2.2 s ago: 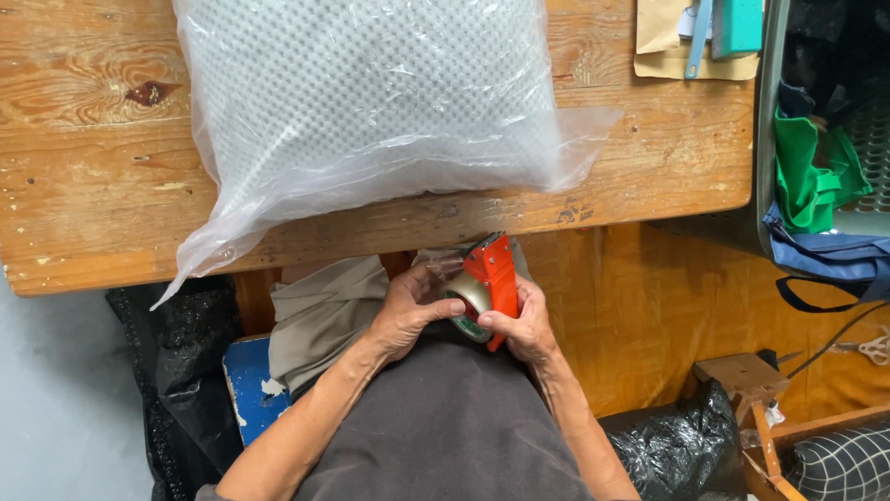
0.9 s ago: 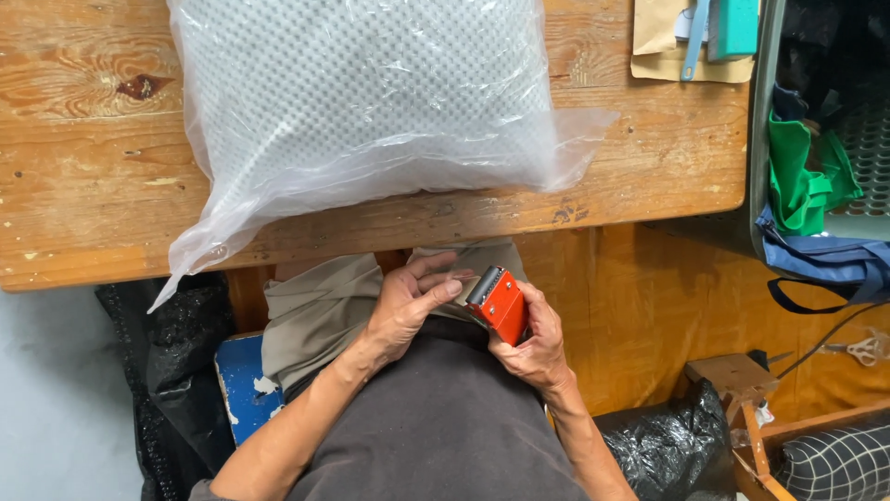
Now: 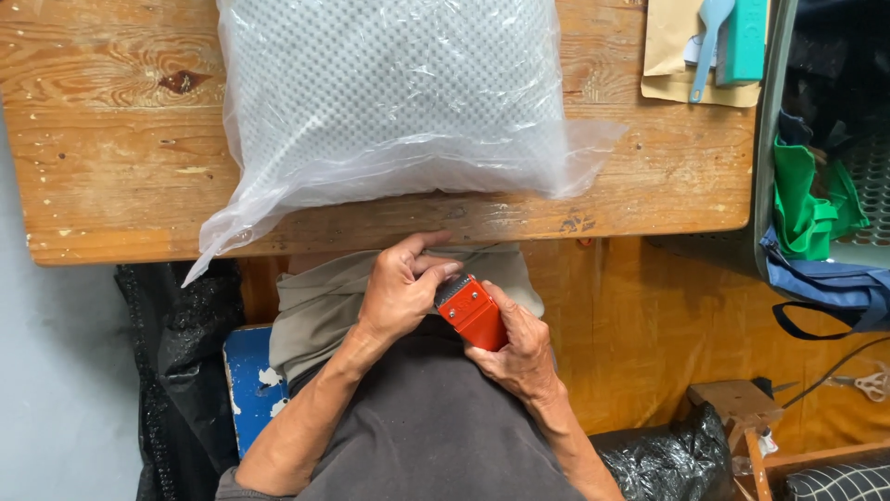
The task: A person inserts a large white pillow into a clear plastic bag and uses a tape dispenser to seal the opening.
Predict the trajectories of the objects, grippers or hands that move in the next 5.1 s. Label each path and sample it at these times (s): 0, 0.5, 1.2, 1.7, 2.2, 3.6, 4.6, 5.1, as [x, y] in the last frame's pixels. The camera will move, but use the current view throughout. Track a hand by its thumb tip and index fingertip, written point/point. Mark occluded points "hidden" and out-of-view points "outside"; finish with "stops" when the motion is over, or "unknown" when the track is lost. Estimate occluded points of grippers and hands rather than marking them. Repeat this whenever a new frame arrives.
red tape dispenser: [473, 313] [479, 314] [473, 313] [486, 307] [502, 306] [467, 303] [629, 208] [668, 164]
strip of clear tape: hidden hidden hidden hidden hidden hidden [678, 382] [588, 298]
left hand: [453, 269]/[453, 235] [442, 257]/[446, 215] [445, 258]/[446, 215] [456, 279]/[460, 245] [445, 339]/[482, 324] [454, 280]/[469, 249] [673, 425]/[690, 409] [533, 255]/[525, 192]
right hand: [469, 338]/[485, 283] [465, 332]/[488, 285] [457, 330]/[478, 284] [461, 321]/[495, 280] [471, 324]/[516, 304] [457, 322]/[476, 273] [609, 227]/[669, 208] [630, 180]/[677, 141]

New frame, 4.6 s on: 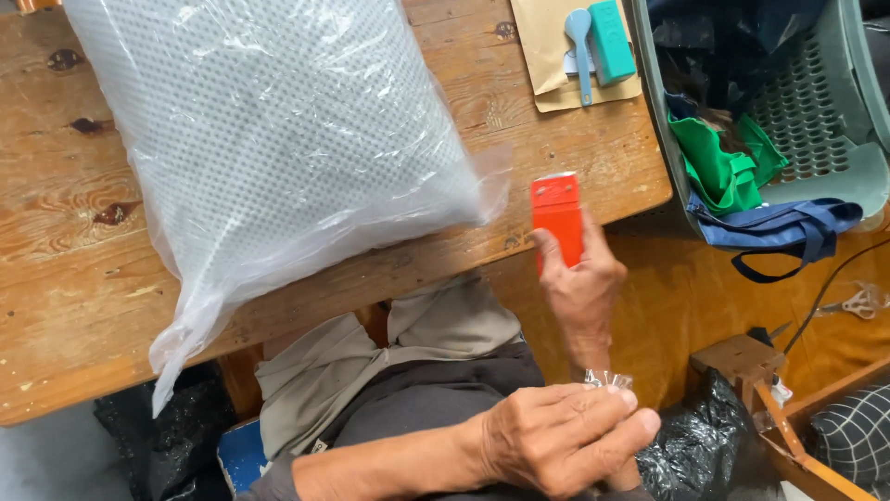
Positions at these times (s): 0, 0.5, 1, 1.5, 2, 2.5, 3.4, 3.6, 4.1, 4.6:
red tape dispenser: [558, 223] [581, 175] [582, 188] stops
white pillow in clear plastic bag: [278, 104] [278, 104] [278, 104] [278, 104] [278, 104] [278, 104] [240, 101] [237, 100] [231, 84] [236, 77]
strip of clear tape: [608, 381] [522, 322] [464, 282] [427, 294] [427, 331] [478, 291] [304, 228] [303, 225] [302, 220] hidden
left hand: [612, 425]/[625, 404] [461, 296]/[437, 244] [417, 300]/[416, 254] [372, 309]/[386, 261] [425, 363]/[355, 318] [334, 234]/[305, 194] [306, 218]/[289, 180] [292, 214]/[278, 177] [316, 240]/[283, 185] [296, 223]/[272, 183]
right hand: [540, 247]/[586, 216] [549, 199]/[577, 155] [501, 277]/[505, 247] [454, 295]/[444, 276] [440, 334]/[445, 332] [487, 284]/[509, 270] [313, 236]/[308, 227] [309, 229]/[301, 219] [300, 216]/[292, 202] [312, 227]/[336, 185]

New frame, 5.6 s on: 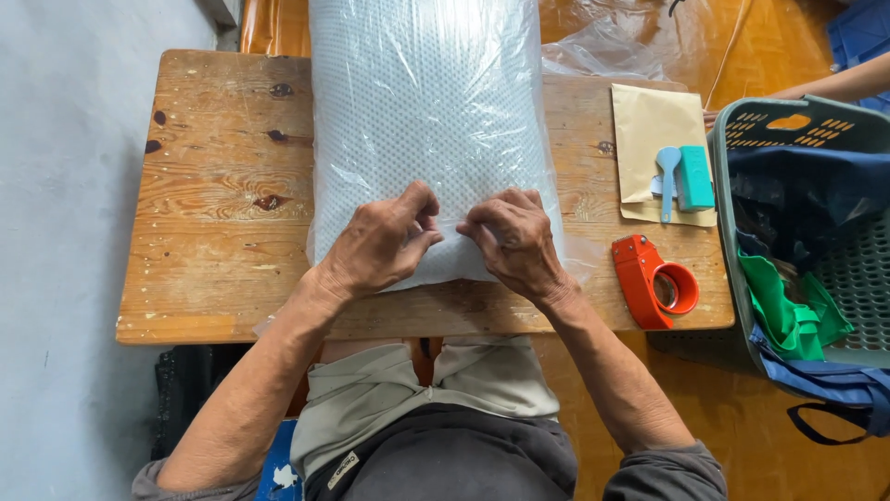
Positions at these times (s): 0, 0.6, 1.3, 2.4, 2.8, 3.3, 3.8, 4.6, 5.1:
white pillow in clear plastic bag: [428, 122] [434, 126] [439, 128] [439, 132] [438, 126] [441, 133] [441, 133] [441, 151] [439, 147]
left hand: [437, 237]/[436, 215] [437, 217]/[418, 184] [446, 202]/[415, 184] [401, 216]/[395, 187] [416, 215]/[441, 190] [439, 229]/[461, 181] [429, 232]/[446, 180] [291, 265]/[282, 260] [348, 333]/[292, 247]
right hand: [463, 221]/[468, 227] [455, 208]/[499, 193] [455, 191]/[505, 186] [426, 200]/[492, 174] [457, 195]/[500, 177] [481, 195]/[482, 183] [543, 237]/[607, 192] [595, 250]/[589, 258] [590, 245]/[585, 252]

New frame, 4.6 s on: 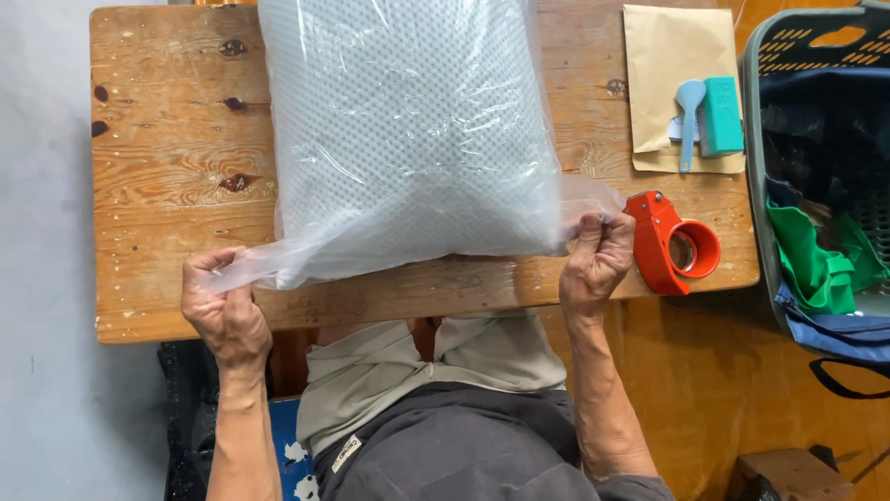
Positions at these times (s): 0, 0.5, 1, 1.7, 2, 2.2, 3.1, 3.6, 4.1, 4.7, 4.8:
white pillow in clear plastic bag: [407, 109] [400, 105] [401, 104] [392, 104] [397, 103] [400, 104] [403, 95] [402, 98] [405, 94] [402, 65] [375, 52]
left hand: [249, 257]/[238, 252] [309, 337]/[230, 245] [284, 257]/[276, 256] [240, 240]/[250, 243] [257, 196]/[263, 207] [282, 198]/[274, 198] [279, 190]/[274, 181] [288, 197]/[281, 191] [293, 192]/[283, 188] [351, 206]/[344, 198] [349, 191]/[346, 188]
right hand: [596, 214]/[589, 223] [591, 207]/[585, 215] [589, 205]/[583, 214] [594, 212]/[586, 218] [574, 201]/[566, 212] [564, 198]/[559, 209] [553, 205]/[545, 191] [549, 202]/[525, 208] [541, 199]/[533, 201] [582, 101]/[569, 100] [527, 94]/[510, 90]

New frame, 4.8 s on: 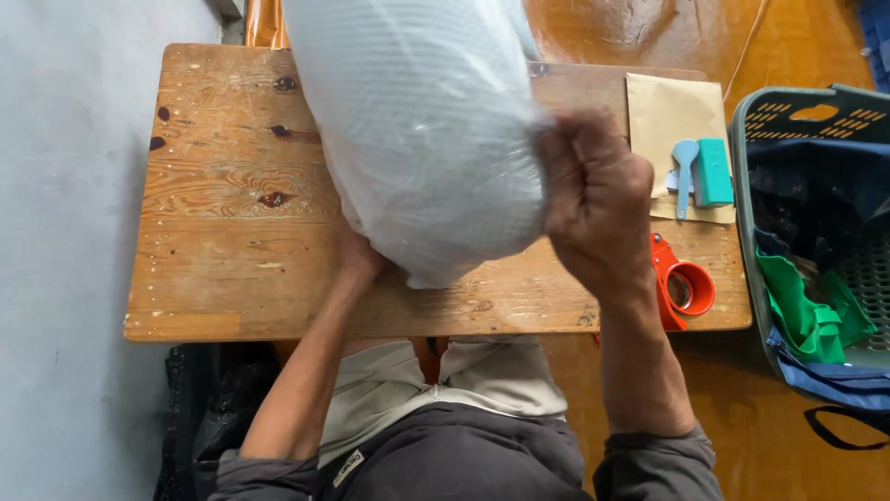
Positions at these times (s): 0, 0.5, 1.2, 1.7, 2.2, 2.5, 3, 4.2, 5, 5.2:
red tape dispenser: [676, 284] [676, 284] [676, 284] [676, 284] [676, 284] [676, 284] [676, 284] [662, 271] [535, 387] [528, 386]
white pillow in clear plastic bag: [420, 97] [295, 115] [344, 166] [367, 160] [387, 170] [385, 168] [401, 170] [422, 189] stops
left hand: [377, 214]/[374, 212] [464, 269]/[455, 259] [457, 285]/[467, 270] [489, 278]/[487, 277] [504, 283]/[506, 282] [500, 281]/[503, 281] [495, 286]/[494, 290] [484, 315]/[478, 312] [503, 333]/[510, 324] [509, 338]/[502, 322]
right hand: [554, 135]/[540, 131] [393, 248]/[383, 245] [471, 297]/[480, 278] [505, 283]/[520, 260] [533, 268]/[524, 276] [516, 271]/[508, 283] [580, 265]/[556, 277] [631, 286]/[665, 295] [529, 400]/[535, 399] [520, 397]/[527, 396]

